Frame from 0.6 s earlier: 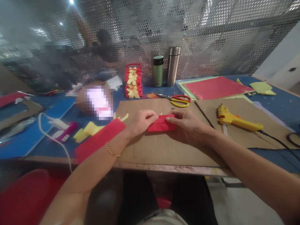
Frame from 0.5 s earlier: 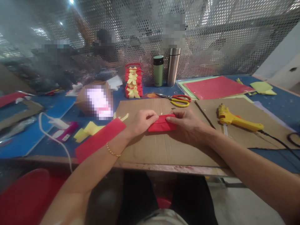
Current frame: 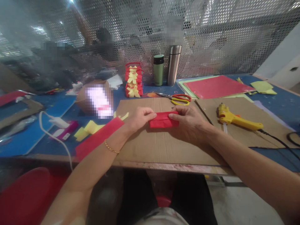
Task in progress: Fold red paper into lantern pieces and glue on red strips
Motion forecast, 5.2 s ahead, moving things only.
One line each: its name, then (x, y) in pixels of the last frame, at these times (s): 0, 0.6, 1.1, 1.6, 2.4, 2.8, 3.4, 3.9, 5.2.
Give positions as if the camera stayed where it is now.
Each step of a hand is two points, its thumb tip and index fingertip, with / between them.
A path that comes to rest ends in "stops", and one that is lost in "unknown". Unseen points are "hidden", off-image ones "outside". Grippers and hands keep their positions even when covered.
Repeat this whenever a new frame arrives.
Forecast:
long red paper strip: (99, 137) (99, 137) (99, 137) (99, 137) (107, 148) (107, 150) (164, 142) (162, 144) (160, 135)
left hand: (156, 115)/(153, 121) (159, 117)/(156, 123) (154, 113)/(155, 115) (146, 126)/(144, 116) (111, 164)/(110, 146) (93, 164)/(105, 154) (152, 147)/(157, 146) (145, 143)/(149, 143) (141, 131)/(140, 131)
right hand: (166, 115)/(172, 118) (163, 119)/(170, 123) (169, 112)/(170, 111) (186, 105)/(182, 105) (182, 117)/(178, 119) (180, 119)/(174, 118) (187, 131)/(178, 123) (178, 141)/(175, 142) (174, 124)/(178, 126)

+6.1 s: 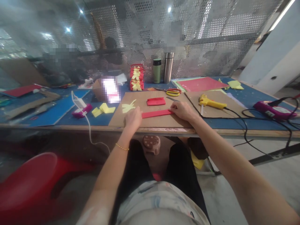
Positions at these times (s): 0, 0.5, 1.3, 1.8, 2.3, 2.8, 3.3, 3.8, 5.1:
left hand: (140, 112)/(139, 113) (141, 112)/(139, 111) (136, 114)/(137, 112) (135, 115)/(137, 110) (137, 111)/(141, 105) (147, 114)/(160, 112) (146, 116)/(158, 113) (146, 115)/(160, 112) (151, 119)/(152, 118)
right hand: (170, 109)/(170, 110) (170, 109)/(170, 110) (170, 109)/(171, 111) (170, 109)/(170, 111) (170, 109)/(170, 108) (172, 107)/(170, 106) (158, 121)/(160, 123) (169, 117)/(170, 123) (172, 118)/(171, 120)

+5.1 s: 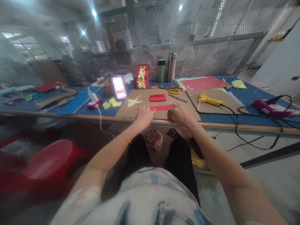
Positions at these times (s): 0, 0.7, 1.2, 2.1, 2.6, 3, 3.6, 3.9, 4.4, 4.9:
flat metal knife: (178, 98) (178, 98) (178, 98) (178, 98) (178, 98) (178, 98) (174, 102) (174, 105) (178, 108) (177, 116)
left hand: (151, 112)/(153, 112) (139, 114)/(140, 115) (154, 112)/(155, 109) (169, 117)/(164, 109) (157, 116)/(150, 108) (164, 115)/(163, 110) (161, 113)/(162, 111) (161, 112)/(161, 109) (160, 111)/(160, 108) (162, 112)/(164, 112)
right hand: (172, 113)/(170, 115) (172, 113)/(170, 115) (171, 113)/(170, 115) (172, 112)/(169, 113) (166, 115)/(165, 116) (170, 109)/(171, 112) (175, 104)/(178, 102) (177, 107)/(176, 108) (185, 111)/(178, 108) (182, 118)/(175, 115)

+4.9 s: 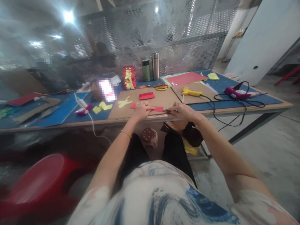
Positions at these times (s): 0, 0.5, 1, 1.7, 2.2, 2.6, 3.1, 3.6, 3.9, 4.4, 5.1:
left hand: (152, 109)/(154, 109) (152, 110)/(160, 108) (152, 110)/(160, 107) (152, 110)/(160, 107) (152, 109)/(160, 107) (152, 110)/(160, 107) (152, 110)/(159, 107) (146, 112)/(146, 109) (152, 118)/(150, 112) (148, 110)/(156, 109) (148, 110)/(156, 108)
right hand: (170, 112)/(164, 111) (170, 113)/(165, 113) (171, 115)/(165, 115) (169, 114)/(164, 115) (167, 113)/(162, 114) (167, 114)/(161, 114) (165, 114)/(160, 116) (165, 114)/(161, 115) (168, 113)/(165, 113) (168, 114)/(166, 115) (170, 115)/(168, 116)

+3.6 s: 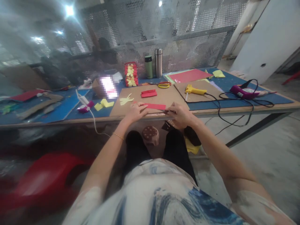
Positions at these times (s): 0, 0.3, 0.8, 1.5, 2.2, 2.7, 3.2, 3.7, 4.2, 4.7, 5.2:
long red paper strip: (150, 106) (154, 108) stops
left hand: (148, 111)/(148, 107) (154, 117)/(152, 110) (151, 108)/(158, 107) (151, 108)/(159, 107) (151, 108)/(159, 107) (150, 108)/(159, 106) (151, 108)/(159, 106) (150, 108)/(159, 107) (150, 108)/(159, 106) (146, 115)/(146, 110) (146, 110)/(152, 109)
right hand: (168, 113)/(163, 113) (171, 112)/(168, 112) (171, 112)/(169, 114) (173, 113)/(171, 115) (170, 113)/(169, 115) (169, 112)/(167, 115) (167, 112)/(165, 115) stops

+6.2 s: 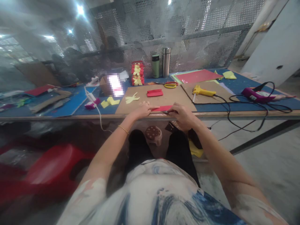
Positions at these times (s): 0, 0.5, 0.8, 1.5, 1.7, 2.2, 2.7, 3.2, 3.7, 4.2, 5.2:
flat metal knife: (169, 112) (167, 112) (168, 112) (166, 113) (165, 112) (165, 113) (163, 113) (164, 112) (162, 113) (161, 112) (159, 113)
left hand: (150, 109)/(158, 108) (149, 109)/(159, 107) (148, 109)/(158, 107) (148, 109)/(158, 107) (148, 109)/(158, 107) (148, 108)/(158, 107) (145, 108)/(153, 109) (144, 108)/(152, 109) (145, 108)/(152, 109) (145, 108)/(153, 109) (141, 111)/(148, 111)
right hand: (169, 113)/(167, 115) (168, 112)/(166, 115) (169, 113)/(167, 116) (167, 113)/(165, 116) (165, 112)/(163, 115) (166, 113)/(164, 116) (163, 113)/(161, 115) (164, 113)/(162, 116) (162, 114)/(160, 115) (159, 113)/(158, 115) (159, 114)/(157, 115)

